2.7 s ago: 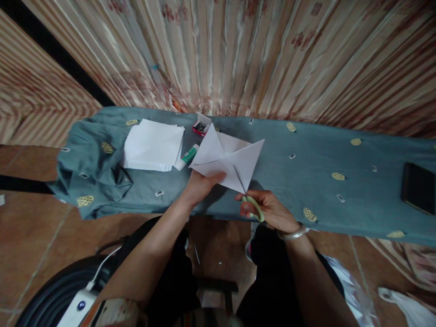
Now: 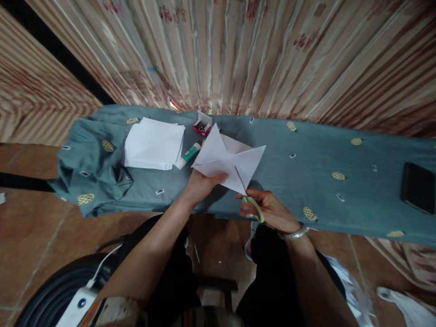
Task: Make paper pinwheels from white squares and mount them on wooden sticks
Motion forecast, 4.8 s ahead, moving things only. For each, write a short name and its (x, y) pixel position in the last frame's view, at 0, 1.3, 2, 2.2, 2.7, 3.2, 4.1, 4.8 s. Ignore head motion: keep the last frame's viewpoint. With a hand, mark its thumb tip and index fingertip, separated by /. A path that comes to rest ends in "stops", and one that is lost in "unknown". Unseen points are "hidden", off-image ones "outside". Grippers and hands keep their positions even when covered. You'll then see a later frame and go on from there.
white paper square with diagonal cuts: (230, 159) (244, 176) (241, 178) stops
green-handled scissors: (247, 197) (282, 167) (283, 167) (288, 167) stops
green and white glue tube: (188, 156) (188, 156) (188, 156) (188, 156) (188, 156) (187, 157) (236, 179) (261, 172)
left hand: (228, 174)/(222, 163) (253, 195)/(243, 187) (228, 197)/(235, 184) (233, 204)/(238, 191) (235, 208)/(238, 194) (183, 163)/(179, 152) (234, 188)/(236, 181) (236, 202)/(247, 196)
right hand: (237, 211)/(236, 203) (282, 174)/(288, 165) (283, 170)/(285, 166) (259, 166)/(266, 156) (261, 167)/(259, 158) (262, 165)/(261, 157) (242, 178)/(239, 173) (255, 171)/(258, 175)

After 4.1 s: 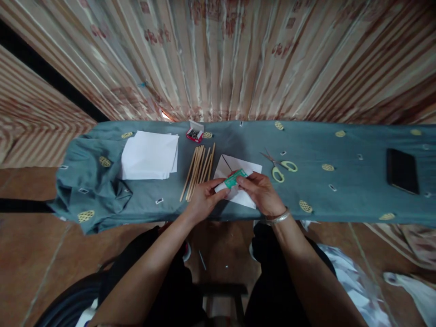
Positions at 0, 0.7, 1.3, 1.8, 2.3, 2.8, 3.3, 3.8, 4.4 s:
green and white glue tube: (231, 181) (255, 172) (253, 172) (257, 169) (254, 169) (250, 169) (247, 169) stops
left hand: (230, 190)/(232, 182) (234, 203)/(244, 197) (241, 202)/(246, 195) (241, 200)/(247, 191) stops
right hand: (236, 179)/(234, 175) (248, 172)/(252, 174) (244, 173)/(251, 174) (249, 168)/(254, 171) (245, 172)/(251, 171) (241, 171)/(249, 172) (237, 173)/(245, 173) (236, 176)/(242, 172) (236, 178)/(242, 175)

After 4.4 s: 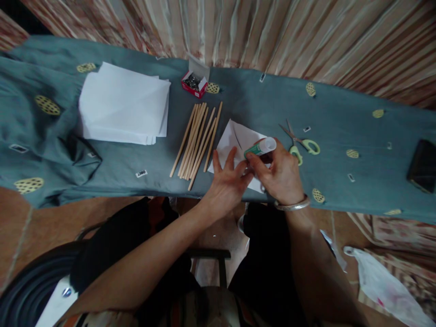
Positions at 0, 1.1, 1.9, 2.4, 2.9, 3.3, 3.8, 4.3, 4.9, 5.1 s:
green and white glue tube: (260, 148) (266, 147) (287, 139) (264, 150) (253, 155) (247, 157) (233, 161) (167, 145) (165, 136) (165, 136)
left hand: (244, 179)/(254, 172) (247, 178)/(253, 174) (227, 154)/(237, 146) (233, 160)/(235, 144) (223, 160)/(234, 144) (226, 162)/(235, 147) (219, 167)/(224, 155) (166, 154)/(165, 147) (227, 186)/(235, 175) (239, 184)/(243, 175)
right hand: (247, 154)/(254, 150) (253, 153)/(260, 149) (293, 136)/(289, 138) (267, 154)/(265, 145) (253, 161)/(254, 149) (249, 154)/(245, 159) (236, 149)/(228, 166) (289, 146)/(269, 154) (267, 169)/(258, 163) (266, 172)/(254, 166)

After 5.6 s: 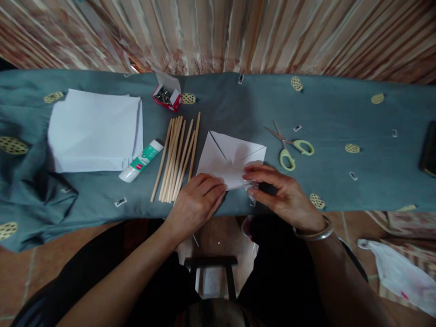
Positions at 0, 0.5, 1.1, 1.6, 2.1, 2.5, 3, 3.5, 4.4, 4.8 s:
white paper square with diagonal cuts: (231, 163) (227, 161) (227, 162) (226, 161) (226, 161) (226, 161) (227, 163) (235, 169) (239, 176) (239, 176)
left hand: (224, 194)/(226, 188) (223, 195)/(226, 191) (224, 197)/(231, 189) (225, 196)/(230, 188) (225, 196)/(229, 190) (226, 197)/(229, 190) (226, 196)/(230, 190) (219, 190)/(226, 182) (241, 208)/(243, 202) (238, 207)/(240, 203)
right hand: (249, 189)/(242, 180) (237, 179)/(238, 179) (235, 179)/(235, 179) (238, 180)/(226, 172) (238, 181)/(227, 171) (235, 182)/(222, 172) (260, 155)/(255, 134) (270, 161)/(269, 152) (267, 185)/(268, 181) (271, 193)/(256, 181)

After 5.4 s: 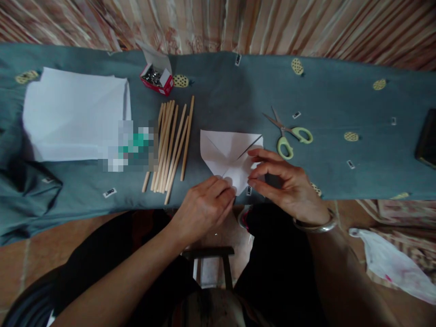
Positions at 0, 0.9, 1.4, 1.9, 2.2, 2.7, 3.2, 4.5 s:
left hand: (233, 196)/(235, 195) (231, 199)/(241, 188) (231, 198)/(239, 187) unknown
right hand: (249, 182)/(249, 183) (244, 174)/(242, 177) (244, 173)/(242, 176) (243, 172)/(242, 176) (244, 172)/(236, 169) (239, 176)/(229, 171) (240, 176)/(231, 167) (256, 143)/(248, 123)

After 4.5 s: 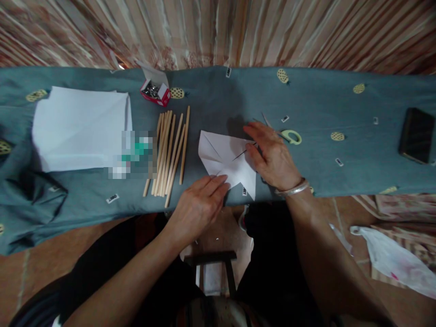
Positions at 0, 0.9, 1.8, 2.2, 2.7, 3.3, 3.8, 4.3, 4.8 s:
white paper square with diagonal cuts: (227, 162) (227, 166) (232, 170) (233, 170) (231, 169) (233, 169) (230, 168) stops
left hand: (223, 196)/(229, 187) (223, 210)/(230, 197) (223, 204)/(230, 197) (220, 203)/(225, 198) (213, 197)/(218, 193) (214, 200)/(220, 194) (225, 207)/(231, 199) stops
right hand: (248, 146)/(240, 129) (250, 177)/(237, 168) (257, 180)/(249, 175) (261, 182)/(245, 175) (260, 197)/(244, 189) (252, 185)/(248, 185) (241, 180)/(238, 181) (236, 177)/(232, 179) (235, 175)/(232, 178)

